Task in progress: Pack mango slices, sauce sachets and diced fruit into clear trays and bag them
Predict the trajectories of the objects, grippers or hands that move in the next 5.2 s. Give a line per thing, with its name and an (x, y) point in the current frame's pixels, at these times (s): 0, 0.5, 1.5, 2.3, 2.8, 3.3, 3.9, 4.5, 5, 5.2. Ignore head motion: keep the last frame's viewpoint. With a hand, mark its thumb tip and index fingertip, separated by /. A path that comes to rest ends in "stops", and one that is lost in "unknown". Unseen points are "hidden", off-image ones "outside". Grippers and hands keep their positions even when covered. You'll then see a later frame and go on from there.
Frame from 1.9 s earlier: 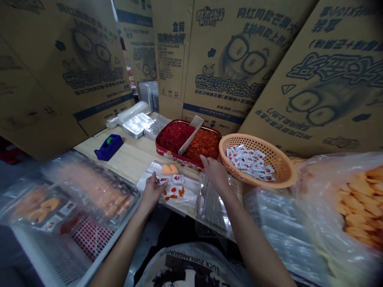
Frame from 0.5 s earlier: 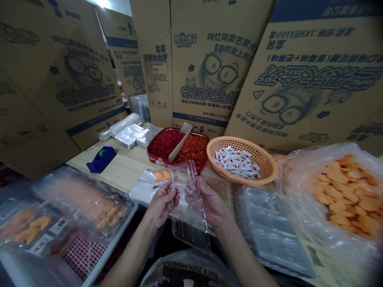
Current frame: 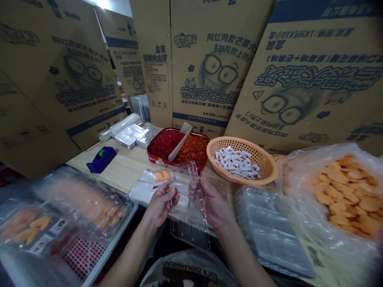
clear compartment tray with fruit and sachets: (163, 184) (163, 184) (163, 184) (163, 184) (163, 188) (160, 186) (159, 187) (199, 192) (202, 189) (206, 185)
clear plastic tray lid: (188, 203) (189, 204) (185, 204) (161, 187) (165, 189) (163, 189) (169, 194) (202, 195) (203, 193) (207, 189)
clear plastic tray lid: (196, 204) (197, 205) (193, 205) (205, 207) (210, 207) stops
clear plastic bag: (150, 190) (150, 190) (150, 190) (150, 190) (150, 190) (150, 190) (150, 190) (164, 194) stops
left hand: (177, 190)/(174, 181) (178, 190)/(176, 181) (176, 189)/(173, 182) (153, 179)/(143, 172) (157, 181)/(151, 173) (155, 178)/(146, 170) (161, 182)/(161, 178) (171, 171)/(169, 173) (170, 175)/(171, 175) (170, 170)/(168, 171)
right hand: (198, 180)/(197, 181) (197, 184)/(196, 182) (195, 188)/(196, 179) unknown

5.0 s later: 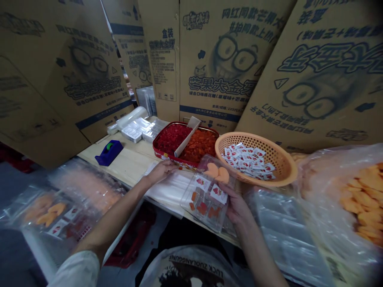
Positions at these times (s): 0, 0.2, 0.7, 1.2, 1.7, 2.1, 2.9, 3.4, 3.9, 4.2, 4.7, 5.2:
clear compartment tray with fruit and sachets: (209, 193) (215, 189) (246, 159) (229, 160) (226, 162) (224, 163) (209, 170) (206, 174) (201, 179) (197, 180) (190, 188) (189, 200)
clear plastic tray lid: (209, 192) (214, 189) (240, 158) (224, 157) (219, 159) (217, 159) (205, 167) (204, 170) (200, 175) (197, 177) (190, 185) (189, 197)
clear plastic bag: (170, 187) (170, 187) (173, 189) (175, 206) (170, 205) (170, 206) (163, 209) (165, 208) (171, 215) (176, 217) (182, 219) (186, 213)
left hand: (176, 172)/(177, 171) (175, 167)/(174, 167) (176, 189)/(173, 186) (178, 203)/(172, 204) (178, 204)/(172, 204) (177, 204)/(172, 205) (174, 196)/(176, 195) (170, 187)/(171, 186) (173, 190)/(177, 187) (178, 192)/(180, 194) (179, 179)/(180, 177) (179, 176)/(182, 175)
right hand: (217, 184)/(217, 178) (224, 179)/(224, 174) (253, 158)/(252, 152) (236, 158)/(236, 152) (233, 160)/(235, 152) (229, 160)/(233, 153) (216, 164)/(219, 156) (214, 169)/(217, 159) (211, 169)/(213, 159) (206, 170)/(207, 161) (197, 179)/(196, 171) (201, 164)/(200, 160)

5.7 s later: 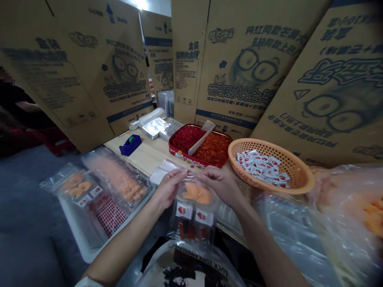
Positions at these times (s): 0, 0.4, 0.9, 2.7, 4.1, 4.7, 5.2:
clear compartment tray with fruit and sachets: (194, 214) (187, 221) (184, 222) (90, 199) stops
clear plastic tray lid: (194, 213) (183, 228) (177, 238) hidden hidden hidden hidden
clear plastic bag: (193, 212) (186, 217) (183, 218) (88, 195) stops
clear compartment tray: hidden hidden (295, 265) (290, 239) (316, 233) (312, 232) (321, 239)
left hand: (188, 172)/(189, 171) (175, 181)/(178, 178) (174, 198)/(175, 189) (125, 167)/(124, 164) (309, 229)/(294, 212) (305, 228)/(295, 210) (318, 241)/(313, 224)
right hand: (198, 176)/(200, 183) (186, 175)/(187, 178) (175, 194)/(179, 195) (283, 204)/(278, 195) (332, 195)/(319, 188) outside (328, 206)/(314, 206)

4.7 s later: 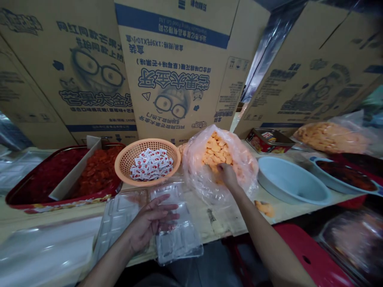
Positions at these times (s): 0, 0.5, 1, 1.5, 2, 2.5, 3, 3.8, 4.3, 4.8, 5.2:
clear compartment tray: (169, 215) (172, 218) (173, 220) (161, 216) (129, 225) (103, 231) (44, 247) (48, 235) (42, 236) (28, 251) (15, 257)
orange mango slice: hidden (175, 195) (172, 194) (168, 193) (143, 193) (107, 201) (63, 216) (56, 213) (47, 215) (35, 223) (22, 230)
orange mango slice: hidden hidden hidden hidden (167, 181) (123, 196) (80, 207) (68, 203) (62, 204) (52, 211) (42, 217)
white and red sauce sachet: hidden hidden hidden hidden hidden hidden hidden (75, 209) (52, 232) (37, 247) (23, 256)
left hand: (169, 212)/(168, 195) (174, 218)/(175, 201) (172, 221)/(176, 202) (163, 218)/(165, 197) (136, 223)/(142, 197) (100, 232)/(107, 206) (55, 249)/(64, 223) (58, 248)/(63, 217) (47, 251)/(55, 218) (27, 270)/(39, 229) (12, 281)/(25, 235)
right hand: (219, 167)/(215, 167) (174, 184)/(170, 188) unknown

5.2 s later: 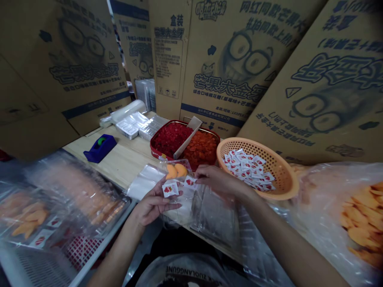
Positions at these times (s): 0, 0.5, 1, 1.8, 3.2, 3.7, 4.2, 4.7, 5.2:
clear compartment tray: (180, 191) (170, 190) (160, 173) (162, 171) (162, 173) (158, 173) (148, 174) (152, 173) (156, 174)
orange mango slice: (171, 171) (161, 171) (149, 160) (150, 158) (151, 160) (147, 161) (136, 162) (140, 161) (145, 161)
orange mango slice: (181, 170) (171, 170) (157, 157) (159, 156) (159, 157) (156, 158) (145, 158) (148, 157) (154, 158)
white and red sauce sachet: (171, 189) (160, 189) (151, 173) (153, 171) (154, 172) (150, 173) (140, 175) (143, 174) (148, 174)
white and red sauce sachet: (191, 183) (177, 185) (165, 166) (167, 165) (167, 166) (164, 167) (154, 167) (157, 166) (161, 167)
pinch of orange diced fruit: hidden hidden (201, 153) (175, 177) hidden (172, 180) (163, 180) (166, 179) (171, 180)
pinch of orange diced fruit: hidden hidden hidden hidden (163, 176) (157, 190) (148, 192) (150, 191) (155, 191)
left hand: (168, 201)/(170, 175) (157, 201)/(159, 177) (152, 182)/(150, 163) (155, 179)/(154, 161) (155, 181)/(153, 164) (150, 181)/(148, 163) (140, 184)/(136, 166) (143, 182)/(140, 164) (148, 182)/(146, 165)
right hand: (198, 180)/(197, 183) (198, 159)/(197, 153) (198, 152)/(198, 152) (176, 174)/(173, 172) (167, 178)/(163, 178) (176, 158)/(173, 159) (167, 149)/(169, 148) (173, 143)/(172, 144) (188, 160)/(186, 160)

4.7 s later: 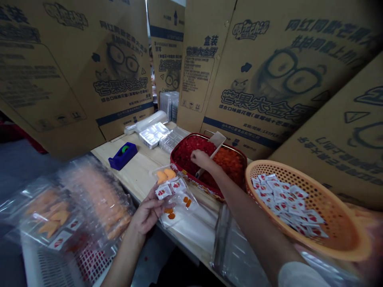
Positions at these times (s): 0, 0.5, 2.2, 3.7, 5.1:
clear plastic tray lid: (236, 249) (236, 249) (249, 263) (246, 244) (276, 199)
clear compartment tray: (172, 191) (177, 194) (189, 215) (243, 241) (267, 194)
orange mango slice: (162, 177) (167, 177) (181, 193) (242, 204) (289, 183)
orange mango slice: (170, 174) (176, 175) (191, 191) (258, 214) (301, 198)
white and red sauce sachet: (163, 191) (168, 193) (180, 212) (232, 221) (263, 179)
white and red sauce sachet: (178, 185) (183, 187) (198, 209) (257, 239) (277, 204)
pinch of orange diced fruit: (187, 202) (193, 203) (205, 233) (254, 274) (252, 211)
pinch of orange diced fruit: (170, 213) (176, 215) (183, 239) (222, 248) (237, 180)
pinch of red diced fruit: (193, 159) hidden (194, 233) (237, 259) (244, 195)
clear plastic bag: (190, 223) (190, 223) (190, 223) (186, 216) (210, 249)
left hand: (163, 202)/(161, 180) (169, 203)/(167, 182) (178, 224)/(179, 196) (200, 198)/(196, 195) (207, 237)/(194, 228)
right hand: (194, 159)/(192, 160) (211, 180)/(207, 179) (239, 201)/(234, 209) (257, 226)/(254, 219) (289, 197)/(283, 190)

